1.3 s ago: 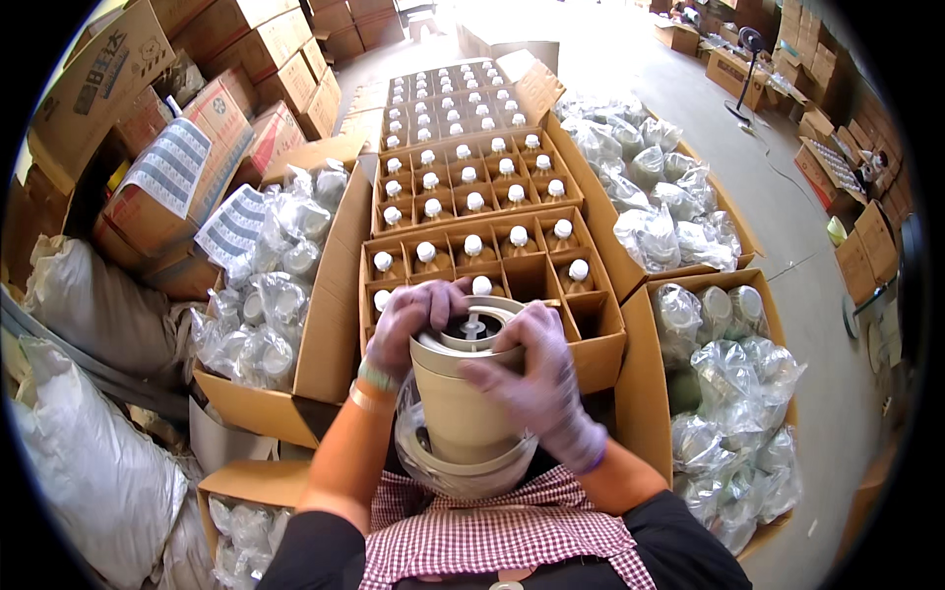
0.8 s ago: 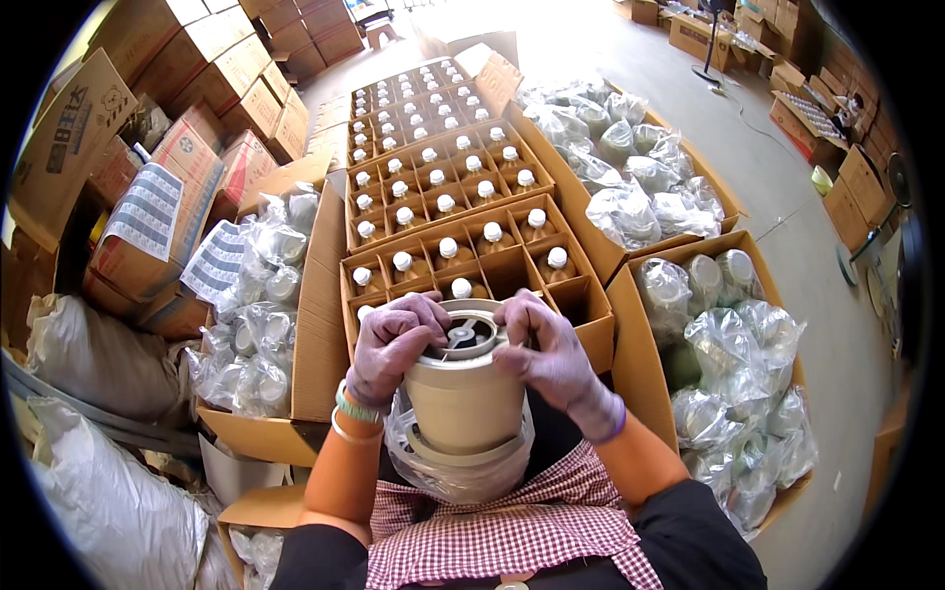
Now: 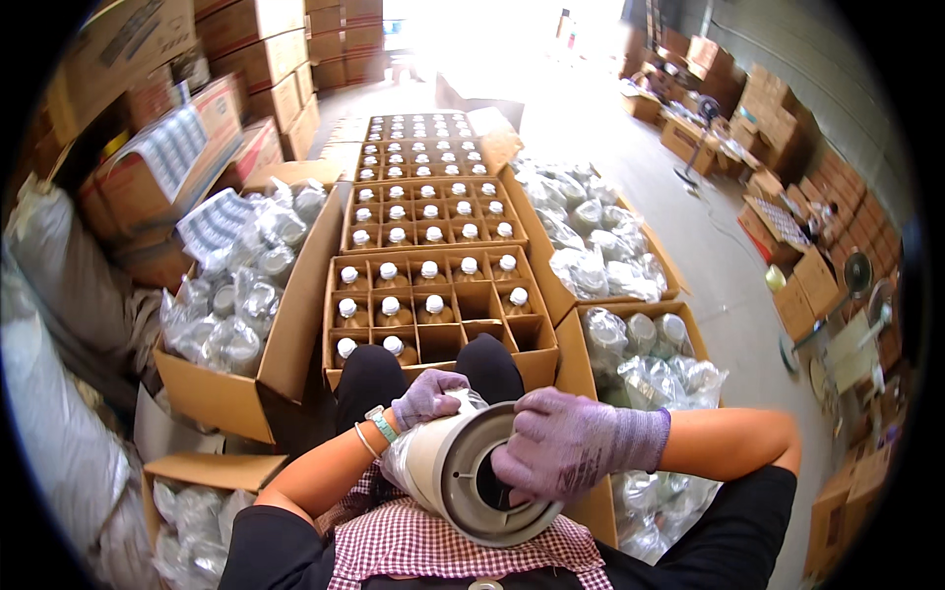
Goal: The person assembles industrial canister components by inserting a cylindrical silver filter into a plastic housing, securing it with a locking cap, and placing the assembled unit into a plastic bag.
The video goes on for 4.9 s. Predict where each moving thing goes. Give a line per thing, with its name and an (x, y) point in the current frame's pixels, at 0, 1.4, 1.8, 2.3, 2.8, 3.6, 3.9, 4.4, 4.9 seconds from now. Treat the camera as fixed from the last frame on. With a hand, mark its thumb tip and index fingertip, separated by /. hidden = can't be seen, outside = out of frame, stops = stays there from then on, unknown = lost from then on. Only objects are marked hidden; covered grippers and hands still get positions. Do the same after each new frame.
beige canister housing in clear plastic bag: (458, 465) (431, 471) (360, 430) (387, 381) (687, 382) (603, 396) (616, 388) stops
beige canister housing in clear plastic bag: (605, 336) (605, 336) (605, 336) (605, 336) (605, 336) (605, 336) (605, 336) (591, 351) (684, 292)
round beige locking cap: hidden hidden hidden hidden hidden hidden hidden (591, 349) (774, 325)
left hand: (461, 406)/(468, 401) (398, 495)/(372, 346) (224, 419)/(227, 410) (309, 408)/(310, 382) (420, 334)/(432, 327) (320, 351)/(331, 343) (324, 336)/(334, 329) (355, 337)/(369, 340) (439, 350)/(457, 352)
right hand: (512, 489)/(518, 456) (445, 433)/(448, 410) (462, 353)/(475, 314) (406, 419)/(400, 397) (668, 449)/(680, 426) (599, 436)/(605, 424) (612, 437)/(615, 433) (589, 387)/(590, 384) (690, 364)/(694, 341)

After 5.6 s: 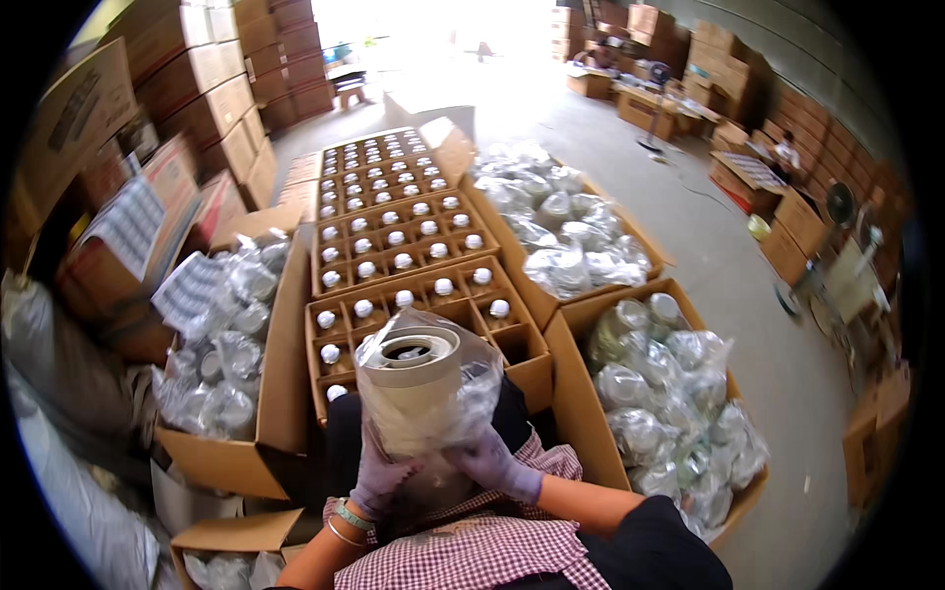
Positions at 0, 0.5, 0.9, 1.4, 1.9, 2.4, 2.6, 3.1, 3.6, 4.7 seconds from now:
beige canister housing in clear plastic bag: (421, 401) (411, 434) (409, 418) (410, 431) (393, 418) (393, 418) (393, 418) (393, 418) (393, 418) (396, 435)
round beige locking cap: (409, 354) (384, 360) (397, 360) (390, 370) (335, 283) (337, 329) (319, 343) (353, 338) (258, 303) (220, 440)
silver cylindrical filter with white tip: (414, 336) (414, 336) (414, 336) (414, 336) (414, 336) (414, 336) (414, 336) (414, 336) (414, 336) (291, 300)
left hand: (427, 462)/(380, 398) (383, 514)/(376, 499) (371, 413)/(382, 366) (371, 484)/(354, 385) (330, 313)/(325, 294) (344, 365)/(347, 344) (314, 356)/(337, 349) (377, 358)/(364, 324) (234, 332)/(252, 306) (275, 328)/(254, 294)
right hand: (445, 447)/(445, 407) (386, 406)/(382, 370) (425, 367)/(399, 330) (455, 321)/(420, 313) (358, 296)/(368, 249) (337, 331)/(337, 310) (324, 359)/(331, 323) (341, 330)/(333, 323) (393, 298)/(397, 293) (396, 388)/(381, 289)

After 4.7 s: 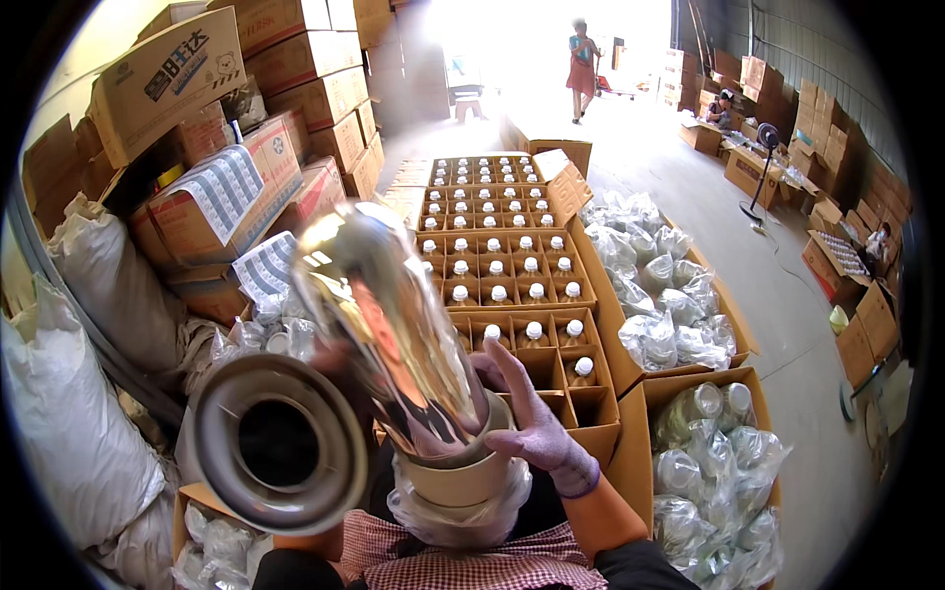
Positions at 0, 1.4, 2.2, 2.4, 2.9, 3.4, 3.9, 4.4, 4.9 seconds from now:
beige canister housing in clear plastic bag: (458, 481) (477, 481) (469, 482) (473, 471) (471, 476) (469, 482) (479, 477) (481, 484) (471, 485)
round beige locking cap: (278, 442) (391, 455) (402, 352) (424, 340) (475, 393) (471, 408) (493, 404) (493, 410) (477, 412)
silver cylindrical filter with white tip: (391, 332) (450, 420) (456, 421) (478, 418) hidden hidden hidden hidden hidden
left hand: (367, 352)/(351, 309) (418, 436)/(431, 416) (353, 364)/(374, 338) (365, 348)/(394, 329) (433, 436)/(456, 402) (434, 462)/(455, 423) (465, 408)/(475, 406) (464, 411)/(468, 418) (433, 369)/(457, 397)
right hand: (477, 445)/(486, 338) (452, 437)/(446, 409) (454, 439)/(455, 418) (472, 396)/(463, 389) (515, 424)/(503, 376) (524, 433)/(499, 402) (534, 364)/(515, 380) (535, 387)/(515, 411) (496, 426)/(492, 408)

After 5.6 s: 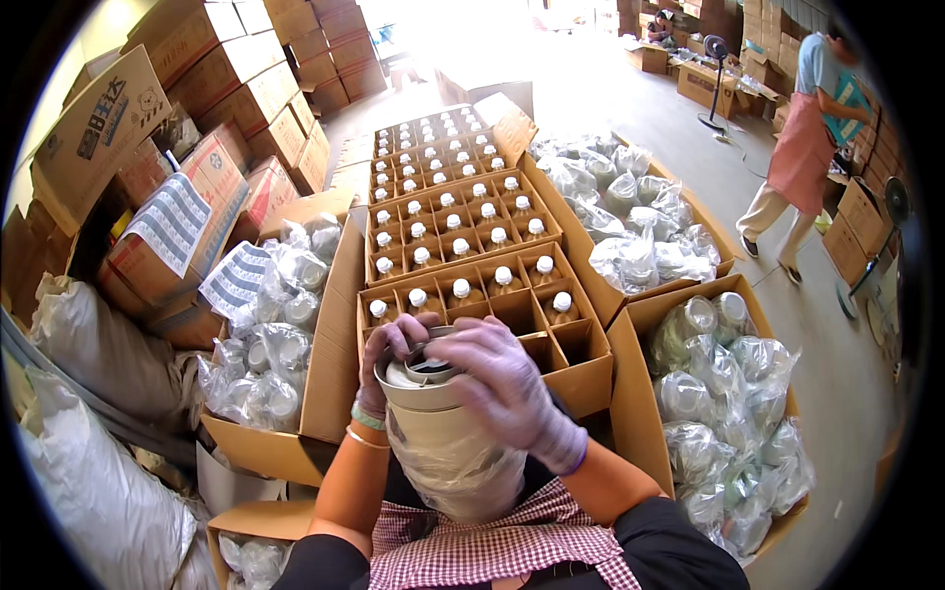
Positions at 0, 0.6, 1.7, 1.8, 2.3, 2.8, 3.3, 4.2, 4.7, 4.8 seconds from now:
beige canister housing in clear plastic bag: (452, 448) (488, 466) (451, 453) (468, 439) (476, 437) (467, 442) (471, 449) (466, 450) (459, 464) (448, 471)
round beige locking cap: (427, 370) (458, 365) (418, 367) (454, 361) (470, 360) (453, 358) (455, 371) (459, 375) (449, 393) (433, 404)
left hand: (369, 334)/(400, 363) (486, 385)/(479, 372) (393, 325)/(432, 332) (414, 331)/(436, 349) (441, 353)/(438, 360) (376, 339)/(407, 363) (454, 414)/(436, 380) (441, 371)/(458, 351) (445, 390)/(432, 386) (436, 390)/(413, 392)
right hand: (466, 378)/(450, 358) (474, 333)/(472, 352) (425, 379)/(431, 346) (486, 349)/(477, 339) (505, 353)/(507, 346) (479, 370)/(482, 354) (482, 412)/(474, 370) (482, 435)/(478, 388) (447, 438)/(469, 399) (427, 438)/(451, 400)

